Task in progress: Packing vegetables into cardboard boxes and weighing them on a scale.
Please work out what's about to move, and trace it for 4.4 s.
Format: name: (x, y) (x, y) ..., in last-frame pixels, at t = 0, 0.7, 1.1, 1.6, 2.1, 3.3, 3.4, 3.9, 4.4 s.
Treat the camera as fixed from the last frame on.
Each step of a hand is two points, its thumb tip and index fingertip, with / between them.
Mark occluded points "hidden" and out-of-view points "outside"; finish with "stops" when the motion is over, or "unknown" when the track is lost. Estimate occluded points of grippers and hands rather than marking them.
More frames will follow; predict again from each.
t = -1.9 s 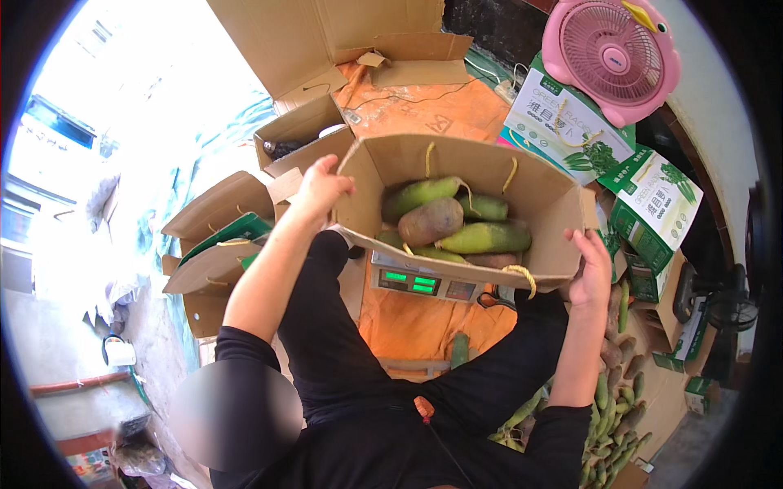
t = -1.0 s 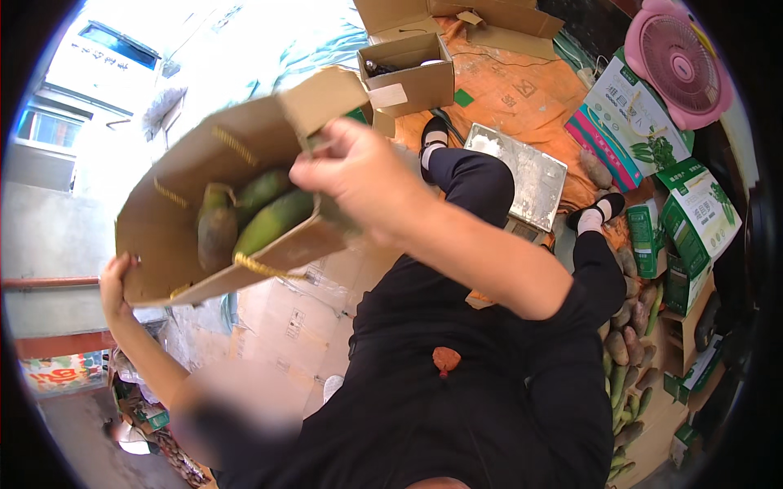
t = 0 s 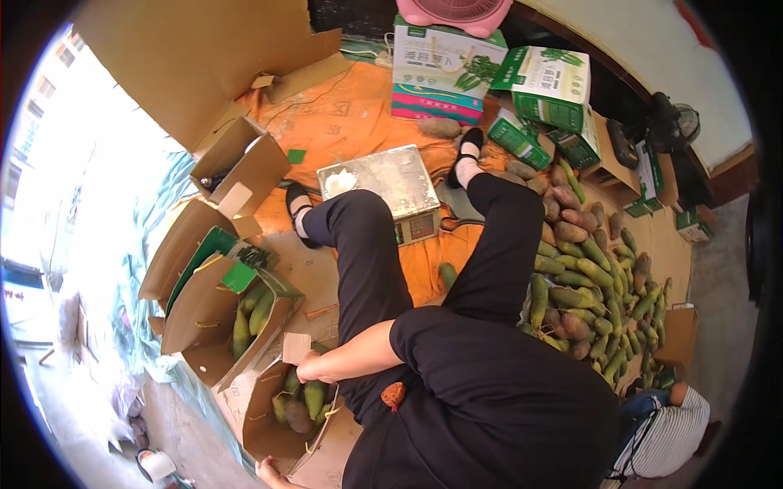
open cardboard box of radishes with rope handles: (291, 410) (300, 392) (300, 392) hidden hidden hidden hidden hidden hidden
green and white carton with long flaps: (547, 86) (547, 86) (547, 86) (547, 86) (547, 86) (548, 126) (522, 122) (410, 150) (389, 177)
left hand: (269, 457)/(262, 450) (185, 386)/(174, 374) (291, 190)/(290, 166) (351, 201)/(351, 186) (350, 201)/(350, 188) (354, 188)/(348, 168) (355, 178)/(341, 149) (302, 161)/(298, 160) (307, 184)/(294, 162)
right hand: (300, 380)/(306, 369) (319, 210)/(309, 198) (488, 132)/(489, 125) (514, 132)/(528, 127) (511, 116)/(522, 116) (639, 113)/(637, 112) (629, 102)/(625, 102) (507, 92)/(503, 105) (466, 145)/(468, 150)

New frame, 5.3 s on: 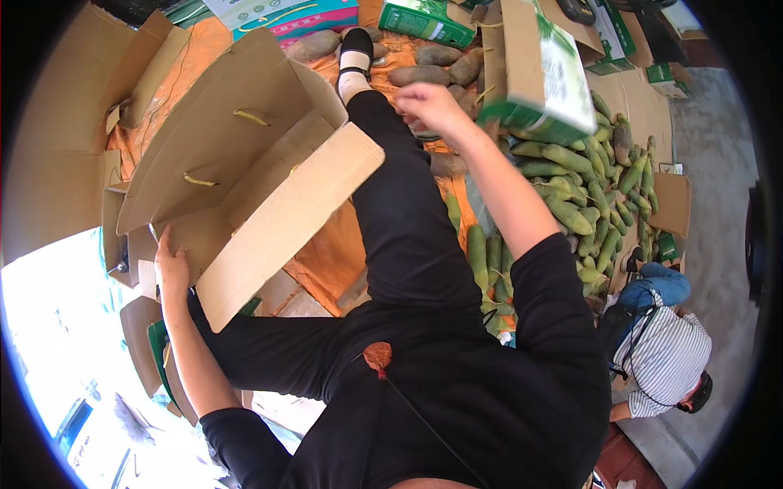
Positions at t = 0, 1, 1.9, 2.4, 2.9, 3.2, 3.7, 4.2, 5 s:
green and white carton with long flaps: (251, 183) (274, 171) (258, 181) (259, 181) (264, 180) (251, 188) stops
empty green and white carton: (538, 73) (538, 73) (538, 73) (538, 73) (538, 73) (538, 73) (538, 73) (551, 80) outside
green radish with a long root: hidden (478, 168) (264, 163) (302, 166) stops
left hand: (179, 250)/(169, 224) (189, 236)/(175, 211) (186, 243)/(173, 221) (181, 243)/(169, 221) (186, 240)/(174, 217) (177, 247)/(165, 224) stops
right hand: (397, 101)/(394, 98) (459, 192)/(467, 175) (285, 168)/(256, 151) (368, 69)/(363, 50) (490, 170)/(493, 163) (516, 182)/(517, 178) (542, 133)/(565, 145) (554, 150)/(583, 143) outside

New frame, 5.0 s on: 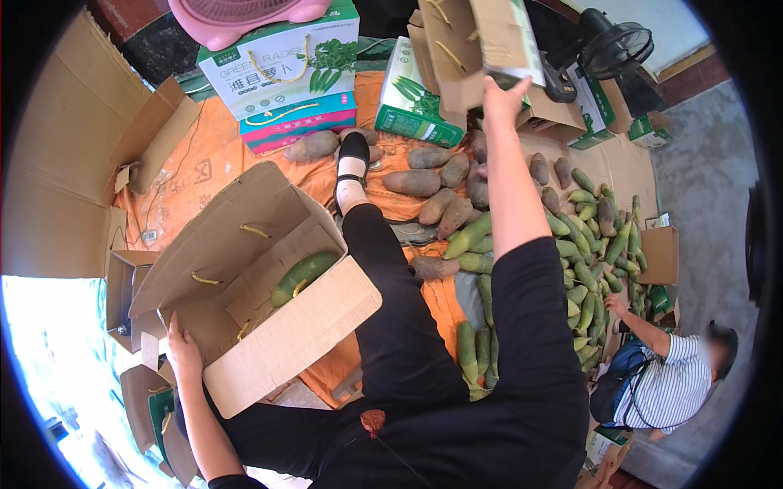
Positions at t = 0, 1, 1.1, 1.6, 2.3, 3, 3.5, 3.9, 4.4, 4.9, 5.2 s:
empty green and white carton: (482, 43) (414, 93) stops
reddish-brown radish: (433, 268) (423, 265) (422, 265) (385, 257) (254, 225) (260, 301) stops
green radish: (469, 235) (469, 235) (469, 235) (469, 235) (469, 235) (469, 235) (469, 235) (478, 230) (459, 221) (281, 211) (307, 243)
right hand: (484, 77)/(526, 77) (425, 267)/(422, 254) (426, 270)/(423, 256) (435, 276)/(434, 261) (281, 263)/(255, 192) (244, 299)/(230, 271) (469, 220)/(464, 208) (460, 247)/(455, 241) (463, 214)/(469, 196) (286, 236)/(278, 181) (267, 278)/(260, 257)

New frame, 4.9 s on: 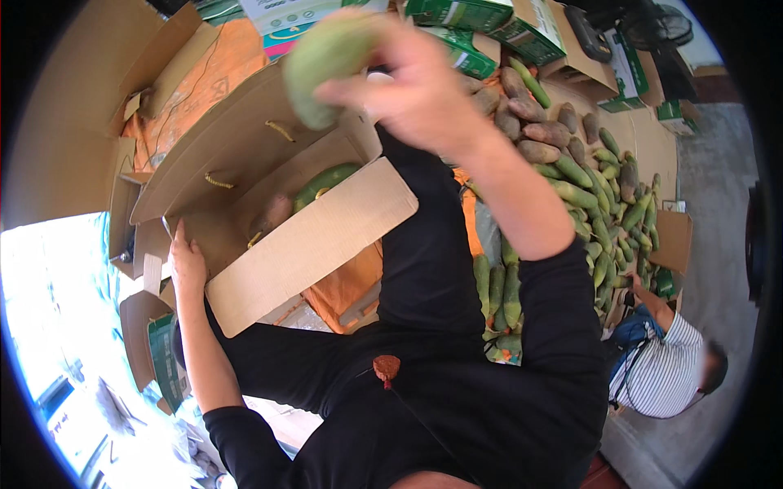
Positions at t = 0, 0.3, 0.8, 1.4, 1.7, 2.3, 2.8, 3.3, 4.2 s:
green and white carton with long flaps: (279, 196) (268, 200) (265, 195) (259, 203) (267, 199) (281, 189) (270, 195) (277, 190) (281, 200)
green radish: (328, 64) (332, 143) (314, 150) stops
long green radish: (482, 284) (482, 284) (482, 284) (479, 276) (474, 270) (496, 107) (300, 171) (302, 178) (302, 178)
brown radish: (481, 146) (481, 146) (481, 146) (481, 146) (481, 146) (481, 146) (481, 146) (487, 149) (497, 154)
right hand: (325, 99)/(322, 46) (286, 178)/(281, 156) (488, 132)/(491, 120) (466, 273)/(485, 262) (465, 269)/(481, 255) (495, 124)/(523, 81) (272, 197)/(250, 172) (452, 117)/(451, 98) (487, 179)/(491, 163)

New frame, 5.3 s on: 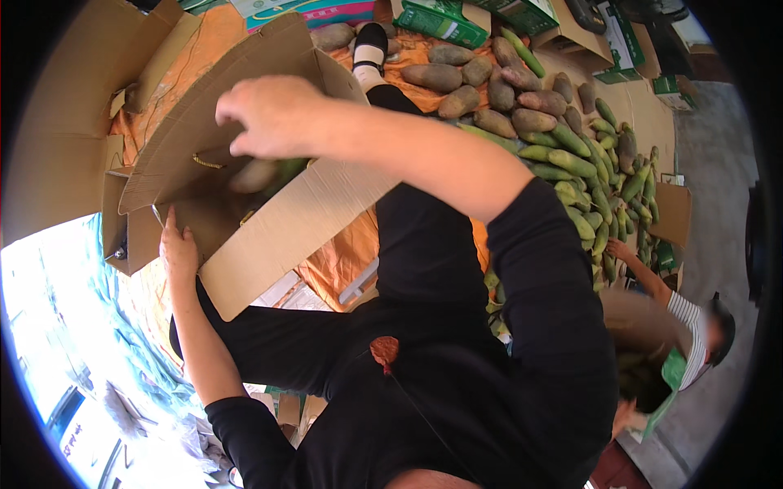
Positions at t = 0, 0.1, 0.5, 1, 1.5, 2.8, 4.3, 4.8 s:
long green radish: hidden hidden hidden (457, 220) (453, 204) (269, 144) stops
right hand: (246, 144)/(236, 117) (281, 107)/(277, 78) (440, 159)/(442, 150) (466, 208)/(476, 196) (449, 227)/(463, 215) (273, 123)/(260, 97) (487, 261)/(508, 255) (489, 266)/(512, 263)

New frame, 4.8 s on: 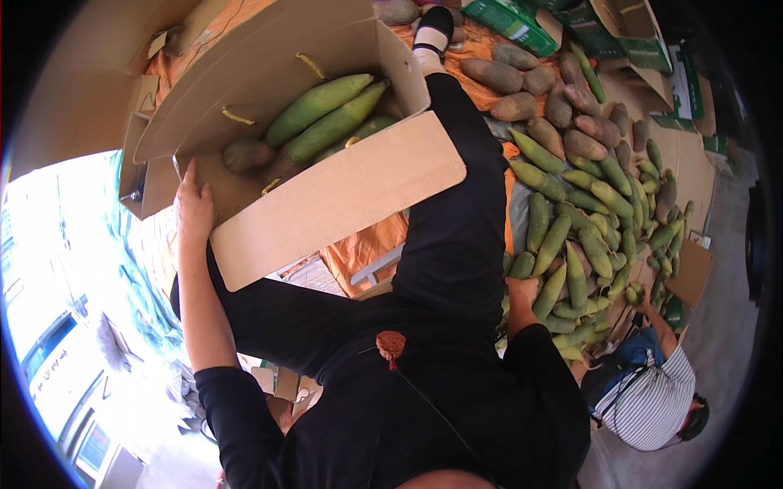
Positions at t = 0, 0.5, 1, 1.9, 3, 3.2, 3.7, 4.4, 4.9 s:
green and white carton with long flaps: (306, 137) (314, 132) (306, 130) (310, 132) (306, 132) (303, 136) (232, 121) (166, 317) (293, 378)
green radish with a thin root: (521, 269) (539, 189) (287, 79) (270, 151) (270, 151) (270, 151) (270, 151) (270, 151) hidden
left hand: (204, 186)/(192, 157) (212, 180)/(196, 152) (216, 177)/(196, 146) (212, 172)/(193, 148) (215, 181)/(201, 149) (213, 185)/(202, 151) (163, 197)/(152, 159) (161, 373)/(143, 361) (255, 396)/(244, 387)
right hand: (508, 280)/(530, 282) (530, 213)/(553, 194) (344, 108)/(319, 51) (473, 60)/(471, 42) (407, 62)/(410, 47) (408, 65)/(409, 48) outside (153, 278)/(145, 233) (285, 356)/(283, 342)

